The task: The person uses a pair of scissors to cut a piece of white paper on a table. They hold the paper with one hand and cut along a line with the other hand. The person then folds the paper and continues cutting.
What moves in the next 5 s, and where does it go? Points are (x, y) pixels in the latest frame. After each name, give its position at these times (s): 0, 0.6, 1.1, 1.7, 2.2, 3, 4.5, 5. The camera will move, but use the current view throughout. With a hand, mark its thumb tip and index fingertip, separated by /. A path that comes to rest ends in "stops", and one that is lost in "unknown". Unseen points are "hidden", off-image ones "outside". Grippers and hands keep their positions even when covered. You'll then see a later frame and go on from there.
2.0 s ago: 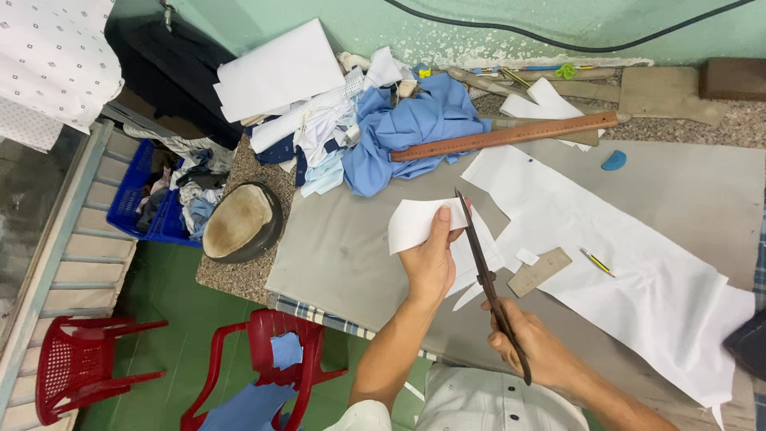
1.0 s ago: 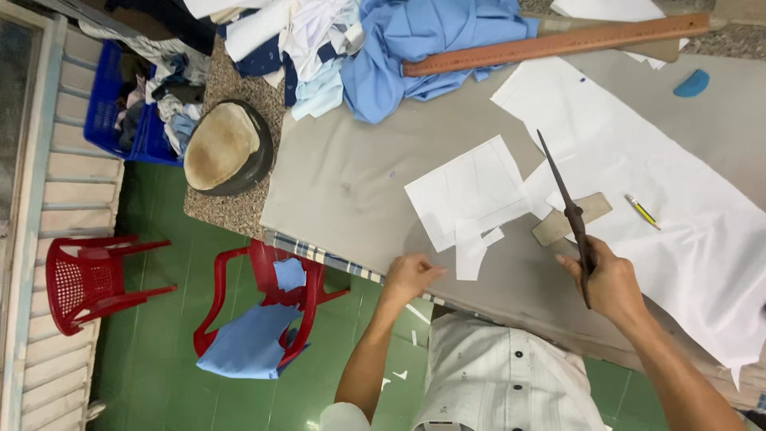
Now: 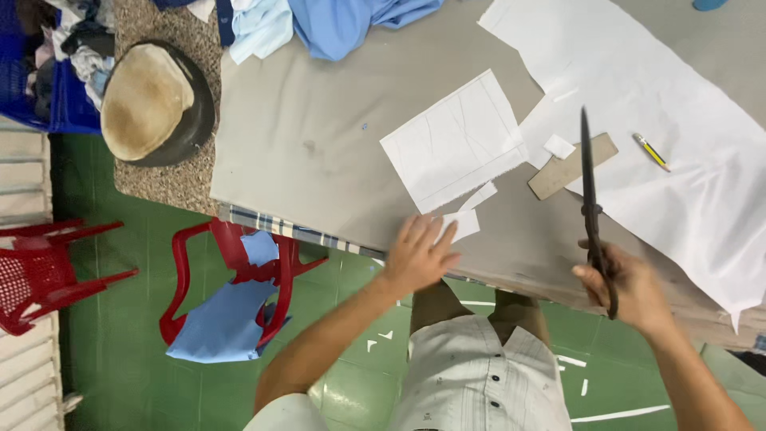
large black scissors: (590, 211) (587, 293) (559, 297) (545, 292) (547, 293) (542, 288) (561, 102) (561, 102)
small white collar-shaped piece: (455, 226) (466, 258) (462, 257) (460, 254) (460, 253) (459, 253) (432, 212) (464, 223)
tapered white offcut strip: (479, 196) (479, 196) (479, 196) (479, 196) (479, 196) (479, 196) (525, 254) (596, 291)
left hand: (465, 257)/(456, 223) (466, 258)/(446, 235) (461, 259)/(442, 237) (462, 259)/(442, 235) (461, 258)/(442, 236) (460, 258)/(441, 236) (419, 219)/(423, 217) (439, 223)/(454, 225)
right hand: (576, 270)/(579, 250) (626, 333)/(607, 309) (599, 334)/(590, 324) (574, 333)/(575, 316) (574, 334)/(584, 329) (568, 330)/(575, 322) (465, 271)/(485, 247) (492, 274)/(509, 259)

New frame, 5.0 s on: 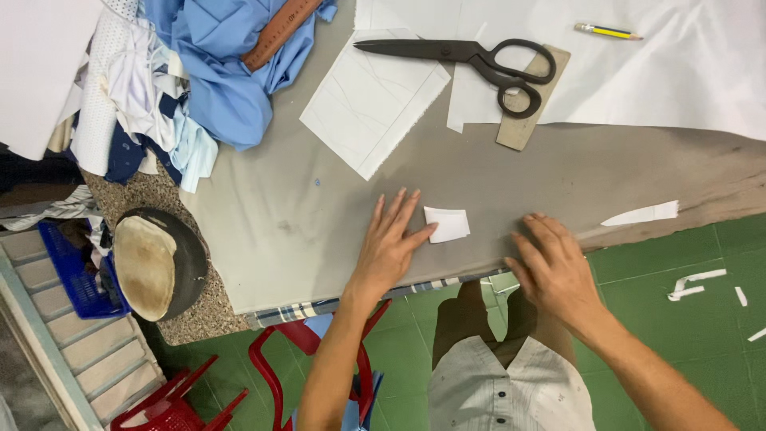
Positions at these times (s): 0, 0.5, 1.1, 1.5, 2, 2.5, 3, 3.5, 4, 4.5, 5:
left hand: (422, 237)/(438, 231) (468, 262)/(458, 221) (465, 268)/(458, 223) (463, 268)/(455, 223) (451, 252)/(441, 212) (452, 254)/(442, 214) (453, 260)/(435, 212) (450, 268)/(443, 220) (450, 273)/(438, 223) (453, 265)/(442, 219) (475, 275)/(461, 231)
right hand: (507, 259)/(513, 236) (475, 236)/(474, 228) (474, 234)/(469, 221) (462, 252)/(455, 222) (459, 253)/(456, 222) (458, 264)/(454, 227) (459, 257)/(455, 226) (461, 258)/(456, 230) (464, 267)/(458, 239) (486, 252)/(481, 217) (479, 244)/(474, 210)

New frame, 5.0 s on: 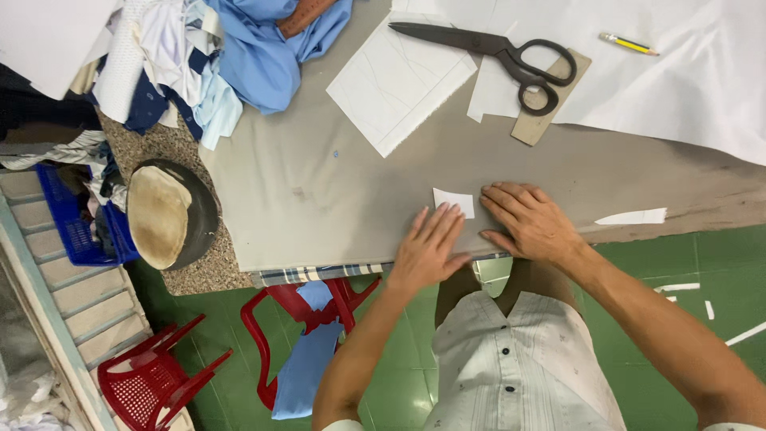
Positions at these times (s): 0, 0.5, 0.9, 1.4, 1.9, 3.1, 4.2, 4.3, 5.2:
large black scissors: (493, 46) (493, 46) (493, 46) (493, 46) (493, 46) (493, 46) (493, 46) (493, 49) (542, 250)
right hand: (481, 231)/(481, 199) (479, 228)/(478, 197) (478, 228)/(479, 198) (465, 227)/(465, 200) (440, 187)/(444, 181) (474, 254)/(464, 220) (544, 99)/(529, 66) (537, 89)/(525, 62) (526, 307)/(548, 279)

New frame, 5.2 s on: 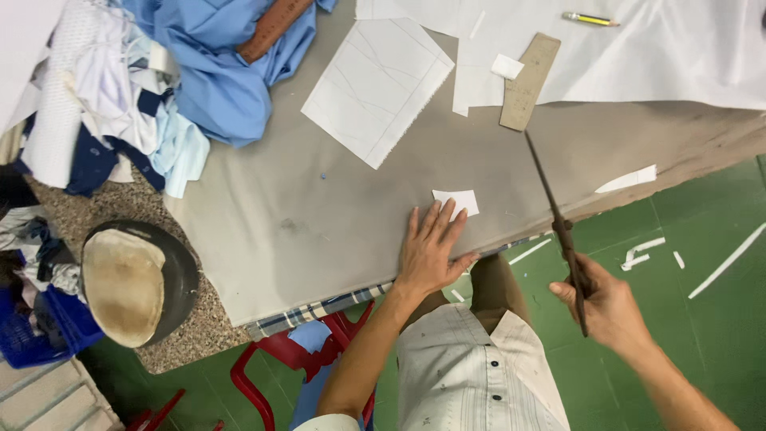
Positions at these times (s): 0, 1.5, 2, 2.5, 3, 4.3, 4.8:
large black scissors: (561, 226) (565, 32) (569, 24) (569, 24) (563, 27) (606, 200) (537, 279)
small white collar-shaped piece: (456, 202) (481, 205) (487, 209) (483, 196) (477, 191) (472, 206) (472, 204)
left hand: (477, 255)/(464, 211) (462, 209)/(475, 195) (474, 217)/(461, 187) (465, 231)/(439, 204) (519, 232)/(492, 192) (472, 223)/(466, 189) (472, 209)/(471, 175)
right hand: (554, 289)/(565, 256) (570, 92)/(580, 52) (512, 207)/(501, 206) (508, 158)/(498, 166) (597, 107)/(583, 58) (613, 276)/(596, 231) (565, 330)/(542, 309)

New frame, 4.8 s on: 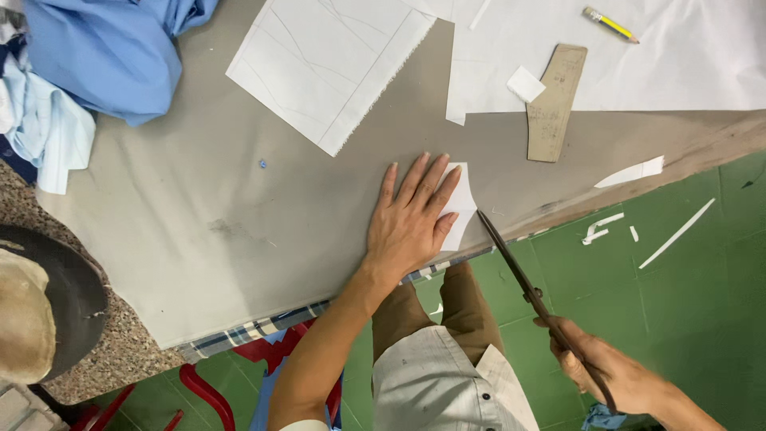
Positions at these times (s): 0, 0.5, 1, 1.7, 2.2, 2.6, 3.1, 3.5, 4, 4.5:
large black scissors: (531, 295) (515, 284) (510, 280) (508, 281) (504, 280) (499, 281) (495, 284) (492, 285) (492, 280) (492, 271)
right hand: (560, 354)/(530, 322) (536, 341)/(516, 330) (526, 339)/(509, 328) (517, 338)/(512, 324) (512, 338)/(505, 327) (506, 338)/(499, 330) (495, 337)/(497, 328) (491, 337)/(490, 331) (498, 336)/(490, 326) (493, 326)/(492, 315)

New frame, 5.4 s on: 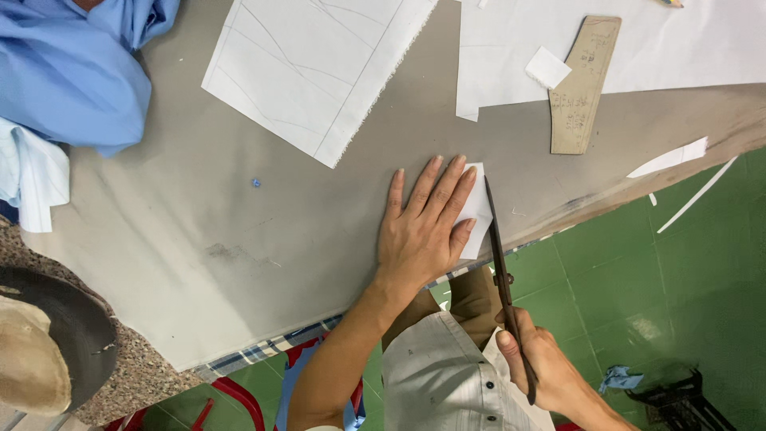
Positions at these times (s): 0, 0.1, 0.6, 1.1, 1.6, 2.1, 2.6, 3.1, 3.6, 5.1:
large black scissors: (503, 279) (502, 279) (500, 280) (500, 271) (497, 271) (598, 274) (594, 226) (574, 274) (531, 275) (517, 272)
small white collar-shaped piece: (475, 211) (474, 210) (475, 211) (474, 211) (475, 212) (473, 216) (439, 219) (439, 220) (435, 212) (435, 210)
left hand: (475, 217)/(473, 169) (474, 217)/(473, 170) (474, 216)/(473, 169) (475, 219)/(473, 170) (475, 217)/(472, 170) (483, 209)/(461, 161) (462, 273)/(449, 235) (480, 265)/(435, 201) (465, 245)/(430, 190) (466, 245)/(430, 188)
right hand: (502, 335)/(496, 329) (501, 334)/(499, 336) (498, 334)/(495, 333) (498, 325)/(498, 323) (494, 326)/(495, 330) (592, 340)/(566, 306) (641, 299)/(600, 267) (623, 334)/(599, 323) (562, 335)/(541, 317) (532, 331)/(529, 313)

